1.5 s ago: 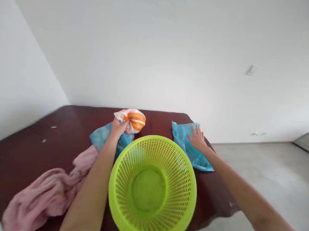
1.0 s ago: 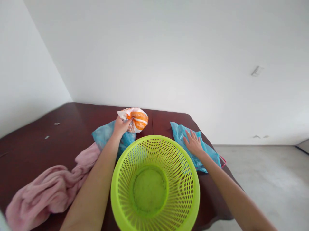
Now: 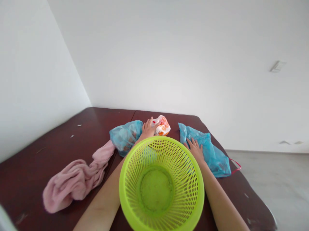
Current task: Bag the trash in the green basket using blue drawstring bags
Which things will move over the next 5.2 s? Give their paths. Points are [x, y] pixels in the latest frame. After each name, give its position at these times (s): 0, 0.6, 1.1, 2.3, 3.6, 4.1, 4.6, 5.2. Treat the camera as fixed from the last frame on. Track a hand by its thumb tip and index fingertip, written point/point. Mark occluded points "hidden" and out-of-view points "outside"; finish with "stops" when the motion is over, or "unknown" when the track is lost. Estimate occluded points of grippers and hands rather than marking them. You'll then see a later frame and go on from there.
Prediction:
white and orange plastic bag with red print: [161, 126] [155, 121] [159, 122] stops
blue drawstring bag: [126, 136] [126, 136] [126, 136] [124, 136] hidden [117, 133] [159, 113] [167, 110]
left hand: [158, 134]/[160, 123] [156, 128]/[153, 113] [152, 132]/[155, 129] [146, 125]/[149, 122] unknown
right hand: [185, 144]/[187, 139] [186, 144]/[187, 140] [187, 144]/[187, 140] [187, 145]/[187, 140] [184, 133]/[182, 132] [146, 130]/[143, 128] [169, 119]/[168, 119] [167, 122]/[168, 122]

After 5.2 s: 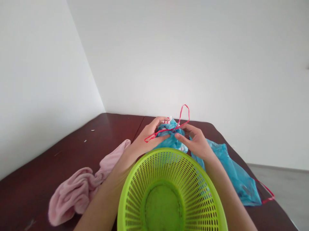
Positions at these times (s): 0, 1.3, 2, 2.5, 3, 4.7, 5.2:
blue drawstring bag: [171, 137] [163, 137] [170, 136] [172, 137] [162, 135] [155, 138] [154, 131]
left hand: [171, 137]/[171, 121] [156, 116]/[154, 120] [150, 115]/[152, 119] [137, 111]/[136, 124] [120, 102]/[120, 117] [146, 115]/[147, 123] unknown
right hand: [175, 133]/[176, 132] [178, 135]/[175, 136] [187, 130]/[188, 132] [201, 134]/[199, 132] [205, 119]/[201, 125] [194, 148]/[194, 127] [177, 137]/[172, 138]

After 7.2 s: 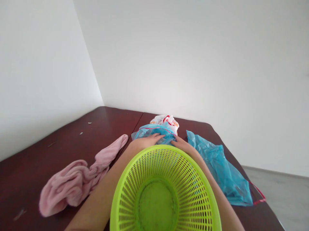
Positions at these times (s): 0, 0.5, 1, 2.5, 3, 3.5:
blue drawstring bag: [154, 133] [163, 131] [166, 129] [266, 151] [300, 173] outside

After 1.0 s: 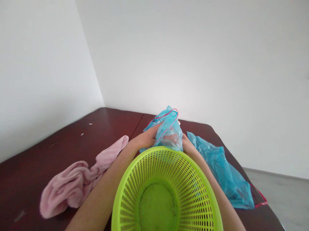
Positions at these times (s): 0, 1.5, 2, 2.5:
blue drawstring bag: [167, 130] [268, 153] [302, 176] outside
right hand: [171, 132]/[169, 131] outside unknown

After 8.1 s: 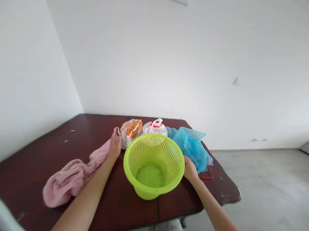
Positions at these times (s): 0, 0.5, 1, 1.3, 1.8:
blue drawstring bag: [193, 147] [193, 147] [185, 145] [176, 125] hidden
flat blue drawstring bag: [171, 133] [176, 137] [182, 141] [185, 144] hidden

